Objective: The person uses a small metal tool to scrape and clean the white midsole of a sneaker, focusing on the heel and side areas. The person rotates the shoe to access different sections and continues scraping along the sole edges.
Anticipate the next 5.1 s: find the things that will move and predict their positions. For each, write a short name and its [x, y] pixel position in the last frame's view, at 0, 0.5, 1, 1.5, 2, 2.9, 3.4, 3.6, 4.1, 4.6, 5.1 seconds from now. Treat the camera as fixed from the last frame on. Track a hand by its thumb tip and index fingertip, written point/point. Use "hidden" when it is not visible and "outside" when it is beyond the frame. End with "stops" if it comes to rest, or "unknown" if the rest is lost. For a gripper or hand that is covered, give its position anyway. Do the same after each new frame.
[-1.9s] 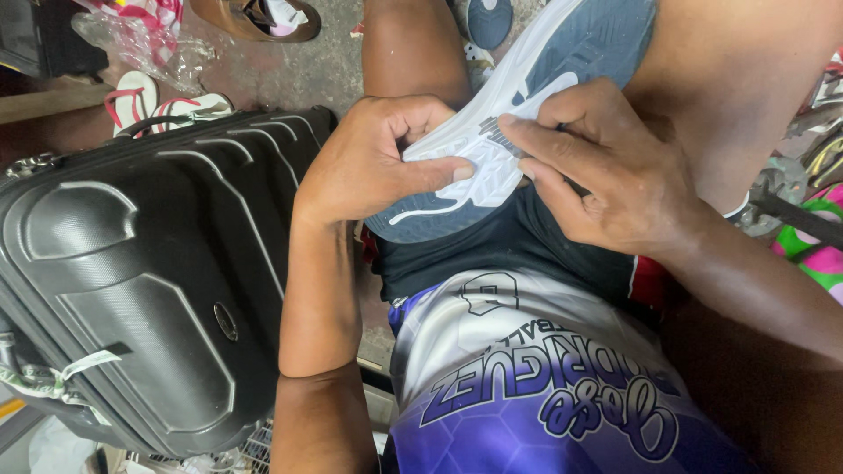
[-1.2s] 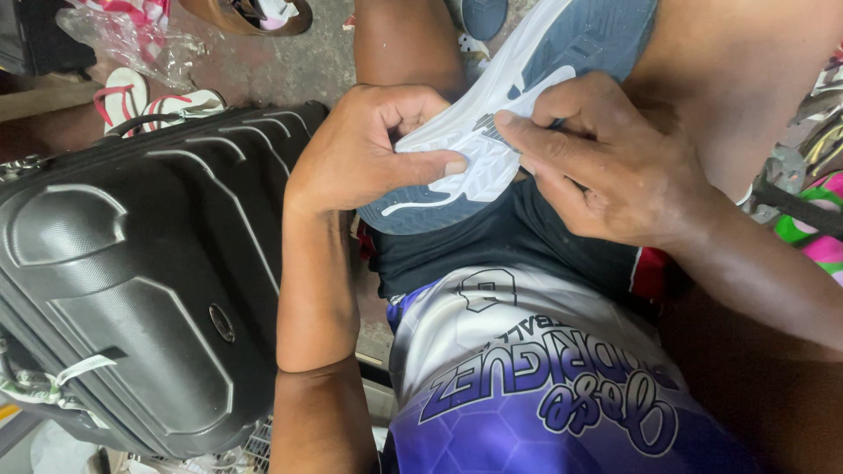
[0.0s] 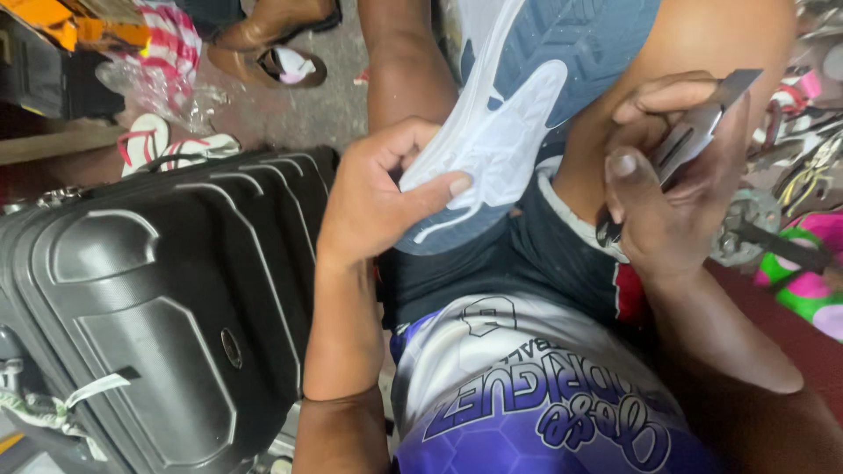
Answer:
white sneaker with blue-grey sole: [520, 112] [593, 112] [576, 99] [553, 111] [542, 122] [542, 132] [545, 126] [536, 126] [535, 126] [558, 125] [536, 130]
metal utility knife: [685, 142] [630, 168] [630, 161] [629, 144] [622, 135] [624, 144] [632, 145] [625, 146] [624, 135] [633, 138] [621, 135]
left hand: [464, 181]/[457, 153] [518, 183]/[485, 118] [497, 168]/[485, 145] [495, 170]/[487, 156] [486, 185]/[475, 176] [481, 188]/[473, 180] [502, 176]/[489, 167] [496, 175]/[489, 164] [497, 174]/[490, 168] [512, 189]/[510, 161] [502, 188]/[499, 178]
right hand: [605, 148]/[648, 92] [599, 152]/[597, 74] [570, 173]/[601, 72] [555, 164]/[589, 81] [548, 175]/[584, 128] [557, 181]/[598, 141] [555, 172]/[594, 114] [551, 172]/[586, 118] [554, 170]/[579, 120] [573, 171]/[587, 76] [561, 173]/[580, 122]

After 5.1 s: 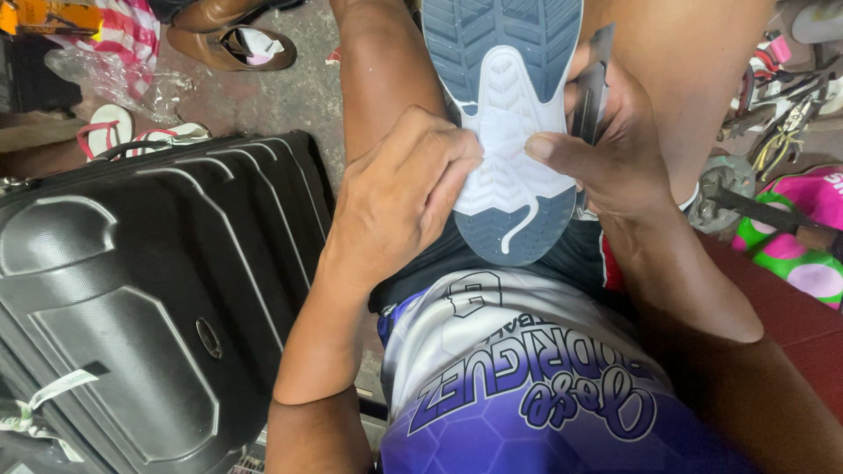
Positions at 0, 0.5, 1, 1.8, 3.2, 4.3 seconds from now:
white sneaker with blue-grey sole: [506, 99] [523, 107] [529, 120] [498, 66] [453, 34] [492, 35]
metal utility knife: [590, 103] [604, 100] [612, 84] [658, 26] [644, 73] [800, 30]
left hand: [474, 159]/[470, 147] [465, 174]/[455, 161] [489, 190]/[490, 169] [483, 82]/outside [447, 124]/outside [500, 84]/outside
right hand: [533, 144]/[549, 92] [550, 160]/[553, 62] [569, 140]/[552, 81] [621, 58]/outside [566, 175]/[561, 1] [810, 21]/outside

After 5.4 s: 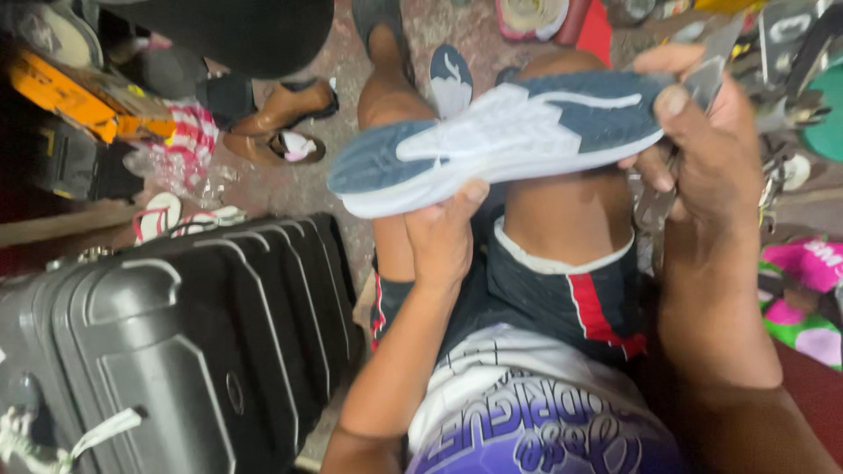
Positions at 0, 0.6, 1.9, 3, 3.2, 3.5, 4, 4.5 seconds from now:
white sneaker with blue-grey sole: [494, 142] [490, 136] [521, 109] stops
metal utility knife: [688, 118] [660, 128] [687, 85] [607, 173] [564, 208] [556, 194] [552, 192] [551, 187]
left hand: [485, 181]/[458, 137] [457, 209]/[442, 190] [499, 167]/[489, 157] [502, 156]/[495, 147] [500, 162]/[491, 153] stops
right hand: [676, 94]/[647, 70] [625, 102]/[624, 71] [627, 89]/[649, 78] [603, 188]/[603, 170] [559, 217]/[566, 197] [553, 203]/[556, 188] stops

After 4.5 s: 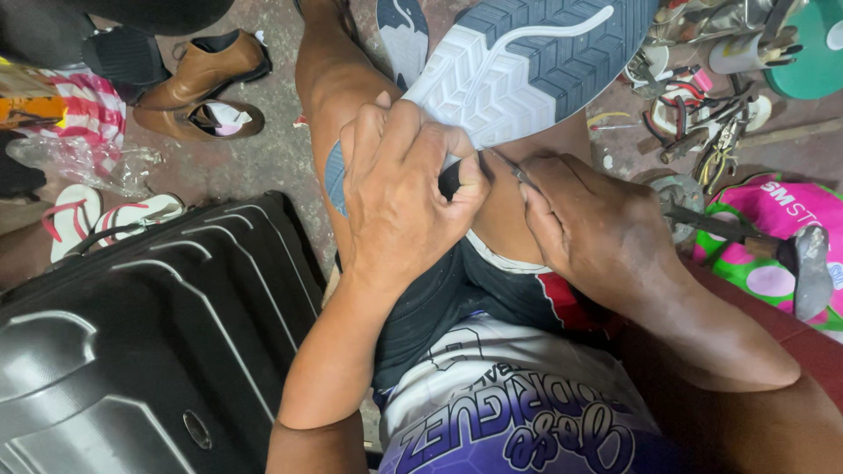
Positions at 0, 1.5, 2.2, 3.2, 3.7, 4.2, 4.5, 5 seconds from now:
right hand: [527, 194]/[531, 178] [534, 195]/[544, 181] [531, 191]/[529, 161] [526, 195]/[536, 190] [513, 186]/[522, 167] [512, 185]/[521, 165] [516, 194]/[517, 171] [519, 190]/[529, 173]

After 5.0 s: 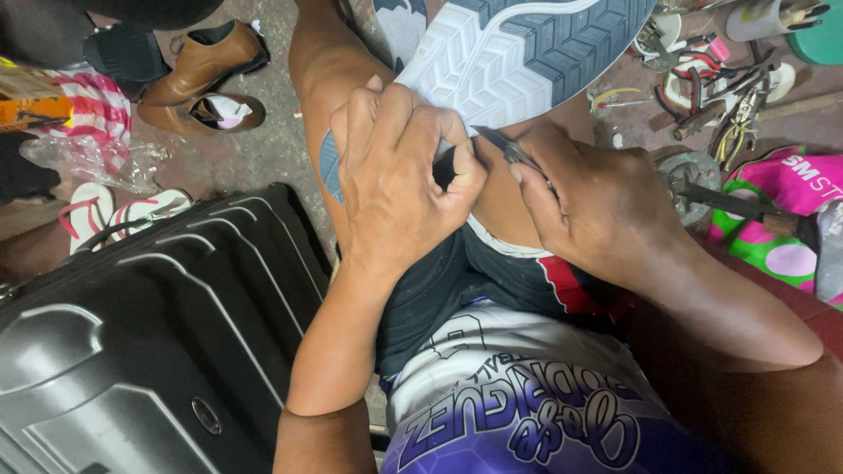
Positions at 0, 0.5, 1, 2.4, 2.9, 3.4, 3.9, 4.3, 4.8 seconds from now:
white sneaker with blue-grey sole: [477, 71] [480, 74] [481, 72] [471, 77] [479, 72] [446, 97] [423, 121] [401, 102] [385, 86]
metal utility knife: [516, 157] [512, 153] [513, 152] [554, 155] [625, 156] [510, 173] [521, 160] [465, 203] [459, 216]
left hand: [468, 142]/[453, 134] [469, 142]/[454, 134] [469, 142]/[454, 134] [425, 168]/[370, 91] [436, 202]/[387, 87] [429, 226]/[368, 124] [373, 201]/[384, 124] [357, 177]/[364, 107] [374, 169]/[334, 104]
right hand: [519, 174]/[528, 156] [517, 173]/[527, 152] [520, 173]/[520, 139] [553, 158]/[536, 157] [603, 138]/[603, 137] [451, 180]/[471, 112] [451, 190]/[467, 116] [475, 216]/[457, 189] [471, 222]/[448, 187]

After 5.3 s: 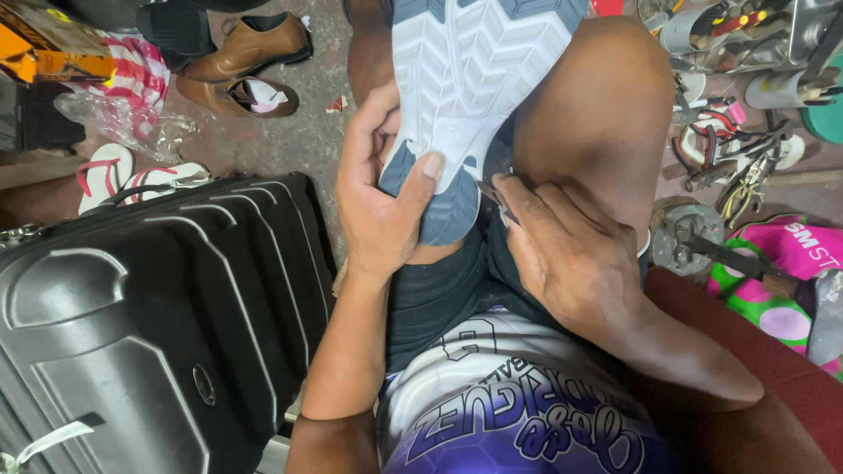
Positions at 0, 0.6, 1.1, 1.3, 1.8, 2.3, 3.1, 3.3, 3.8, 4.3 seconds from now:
white sneaker with blue-grey sole: [461, 82] [453, 98] [437, 101] [444, 102] [450, 105] [463, 112] [469, 117] stops
metal utility knife: [503, 208] [524, 210] [496, 190] [484, 180] [485, 185] [490, 188] [495, 193] [493, 191] [497, 198] [489, 194]
left hand: [439, 161]/[401, 97] [388, 152]/[425, 114] [388, 166]/[386, 112] [392, 164]/[385, 121] [400, 164]/[384, 119] [411, 169]/[397, 127] [411, 168]/[399, 131] [404, 167]/[398, 128] [396, 159]/[401, 129] [398, 157]/[400, 129]
right hand: [514, 220]/[506, 179] [521, 204]/[504, 213] [499, 199]/[496, 209] [485, 190]/[493, 197] [483, 198]/[501, 203] [487, 201]/[505, 199] [491, 209]/[514, 209] [491, 208]/[513, 205] [495, 213]/[504, 221] [486, 204]/[498, 209]

